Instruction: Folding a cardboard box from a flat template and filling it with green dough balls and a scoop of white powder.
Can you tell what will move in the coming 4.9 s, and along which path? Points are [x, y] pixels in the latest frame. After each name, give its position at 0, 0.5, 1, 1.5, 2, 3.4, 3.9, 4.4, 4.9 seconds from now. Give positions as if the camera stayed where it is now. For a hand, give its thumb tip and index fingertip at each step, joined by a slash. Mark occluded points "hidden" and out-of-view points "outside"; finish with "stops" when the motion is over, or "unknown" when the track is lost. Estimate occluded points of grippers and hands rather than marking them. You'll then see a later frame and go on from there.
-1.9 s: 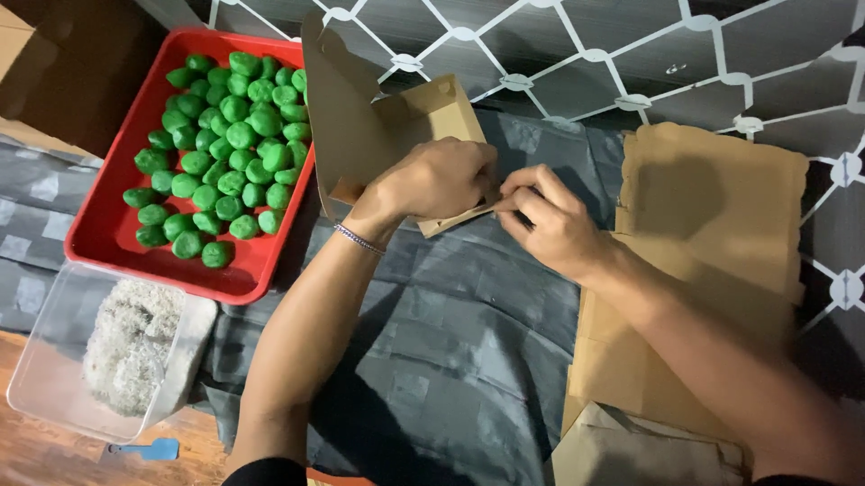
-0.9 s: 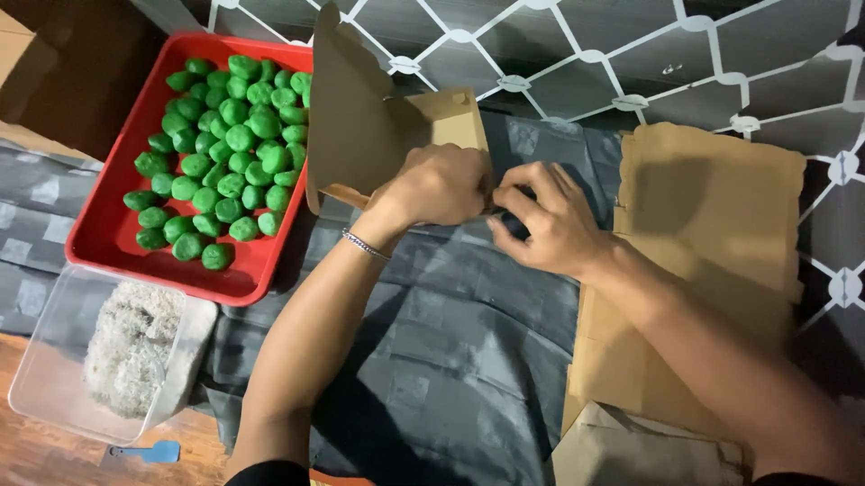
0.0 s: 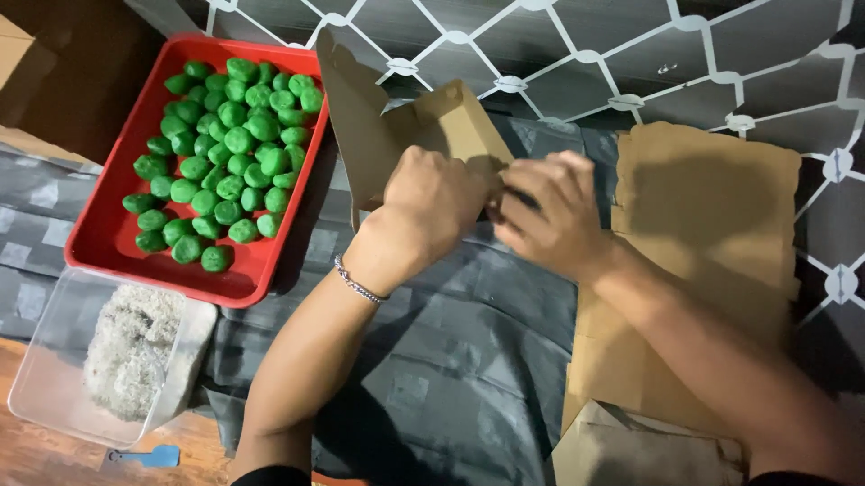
brown cardboard box with hinged lid: [409, 139] [456, 92] [470, 137] [501, 150] [514, 156] [483, 153] [481, 143] [501, 154] [516, 165]
left hand: [467, 190]/[455, 203] [550, 175]/[537, 136] [410, 214]/[404, 213] [460, 228]/[457, 213] [463, 241]/[458, 245] [456, 236]/[450, 243] [464, 246]/[457, 252] [460, 238]/[459, 239] [460, 243]/[458, 246]
right hand: [492, 203]/[501, 203] [508, 192]/[511, 197] [488, 204]/[489, 208] [488, 213]/[486, 224] [480, 220]/[476, 231] [479, 238]/[443, 204] [464, 220]/[456, 201] [471, 222]/[470, 220] [465, 221]/[466, 218]

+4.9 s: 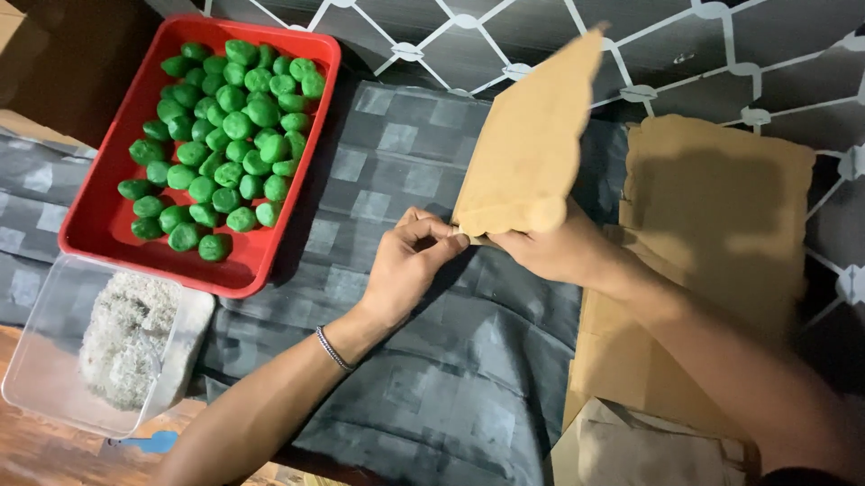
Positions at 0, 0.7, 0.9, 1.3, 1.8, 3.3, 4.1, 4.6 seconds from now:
brown cardboard box with hinged lid: [524, 159] [526, 161] [522, 160] [521, 159] [523, 160] [497, 152] stops
left hand: [465, 239]/[462, 242] [468, 243]/[467, 249] [464, 242]/[465, 250] [469, 245]/[463, 255] [462, 241]/[463, 259] [490, 256]/[479, 238] [493, 265]/[494, 248] [481, 252]/[488, 251]
right hand: [471, 217]/[472, 213] [470, 226]/[475, 214] [466, 226]/[470, 214] [468, 222]/[470, 216] [471, 223]/[470, 206] [468, 215]/[474, 218] [496, 225]/[478, 222] [508, 226]/[493, 226]

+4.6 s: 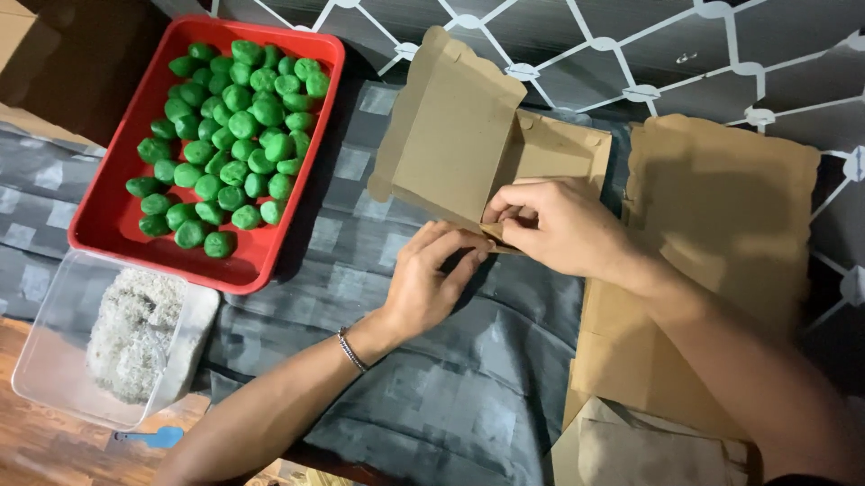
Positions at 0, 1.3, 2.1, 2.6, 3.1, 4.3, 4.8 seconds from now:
brown cardboard box with hinged lid: [500, 155] [493, 158] [501, 160] [499, 166] [499, 162] [474, 172] [536, 140]
left hand: [481, 250]/[488, 248] [481, 251]/[479, 256] [479, 247]/[468, 243] [482, 252]/[477, 238] [477, 245]/[477, 228] [399, 164]/[385, 170] [485, 42]/[485, 51]
right hand: [509, 223]/[494, 224] [505, 225]/[488, 230] [490, 237]/[480, 237] [497, 228]/[498, 234] [494, 227]/[496, 240] [618, 63]/[611, 1] [654, 66]/[645, 40]

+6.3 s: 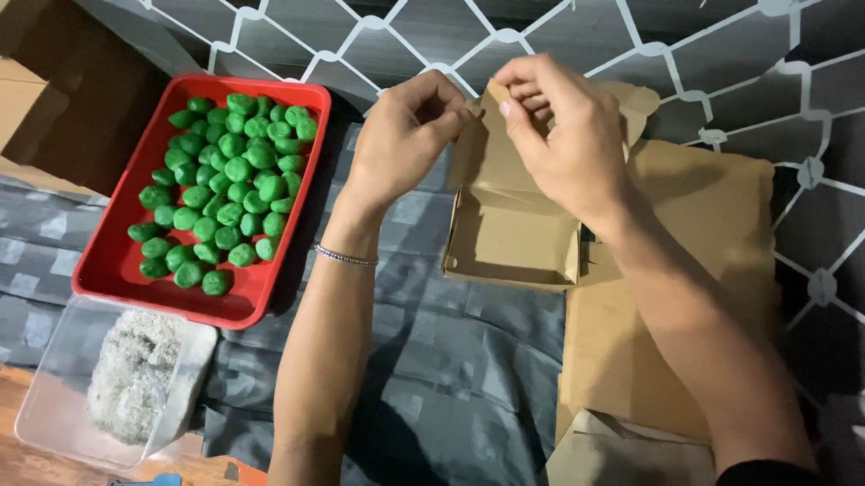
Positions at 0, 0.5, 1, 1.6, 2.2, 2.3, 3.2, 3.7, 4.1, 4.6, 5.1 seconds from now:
brown cardboard box with hinged lid: [520, 196] [522, 197] [516, 188] [505, 187] [504, 185] [504, 184] [509, 178] [488, 145] [426, 150] [441, 148] [440, 149]
left hand: [454, 119]/[456, 124] [470, 99]/[463, 114] [478, 89]/[476, 97] [470, 95]/[472, 100] [469, 102]/[473, 105] [470, 107]/[478, 107] [486, 115]/[494, 79] [403, 101]/[435, 52] [339, 100]/[358, 57] [350, 100]/[340, 58] [368, 73]/[363, 83]
right hand: [511, 100]/[501, 88] [507, 90]/[510, 96] [503, 97]/[501, 105] [493, 99]/[497, 103] [492, 101]/[491, 98] [502, 104]/[502, 109] [495, 105]/[495, 104] [483, 136]/[457, 118] [489, 131]/[495, 70] [510, 100]/[524, 68] [506, 106]/[512, 80]

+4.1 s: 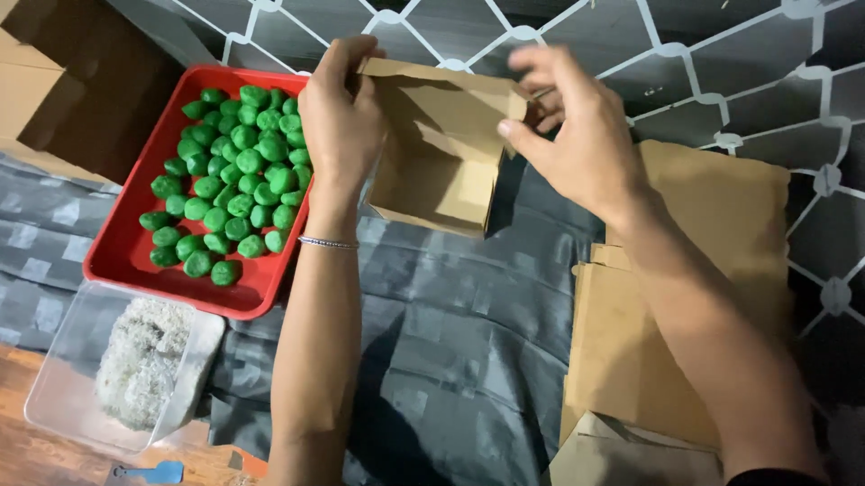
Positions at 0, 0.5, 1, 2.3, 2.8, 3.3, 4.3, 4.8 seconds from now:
brown cardboard box with hinged lid: [441, 146] [455, 144] [454, 145] [447, 148] [458, 148] [458, 144] [454, 128] [455, 124]
left hand: [355, 93]/[376, 50] [365, 94]/[357, 51] [384, 67]/[378, 77] [367, 83]/[368, 81] [514, 101]/[502, 131] [478, 88]/[458, 116] [505, 97]/[499, 97] [503, 98]/[493, 99]
right hand: [505, 128]/[513, 66] [527, 98]/[543, 65] [523, 103]/[531, 77] [515, 114]/[516, 90] [509, 101]/[530, 82] [501, 111]/[514, 107] [517, 93]/[522, 94] [513, 99]/[518, 98]

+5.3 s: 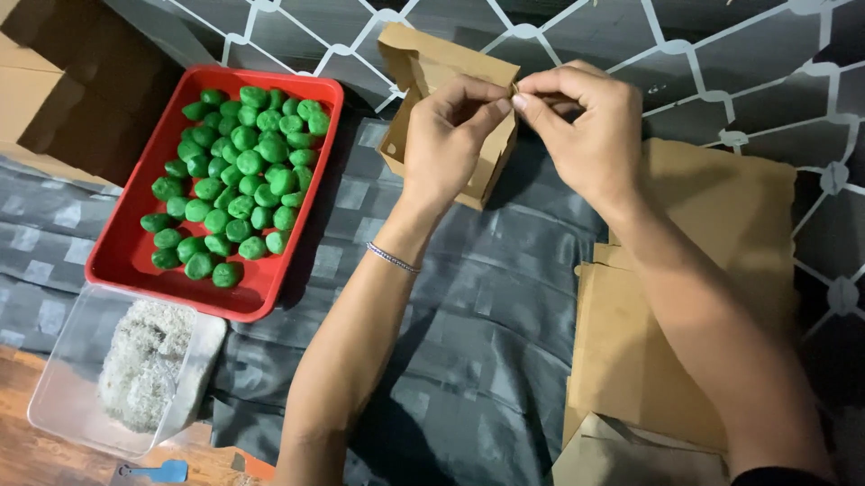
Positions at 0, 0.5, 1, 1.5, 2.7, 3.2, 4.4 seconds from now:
brown cardboard box with hinged lid: [450, 121] [457, 122] [443, 116] [445, 115] [462, 190] [460, 173] [460, 173]
left hand: [507, 102]/[508, 100] [518, 100]/[501, 104] [492, 93]/[487, 107] [494, 96]/[494, 105] [429, 60]/[423, 49] [557, 252]/[576, 201] [421, 312]/[445, 313]
right hand: [519, 95]/[518, 91] [510, 104]/[521, 91] [493, 122]/[517, 94] [486, 124]/[512, 90] [513, 139]/[529, 97] [704, 298]/[689, 188] outside

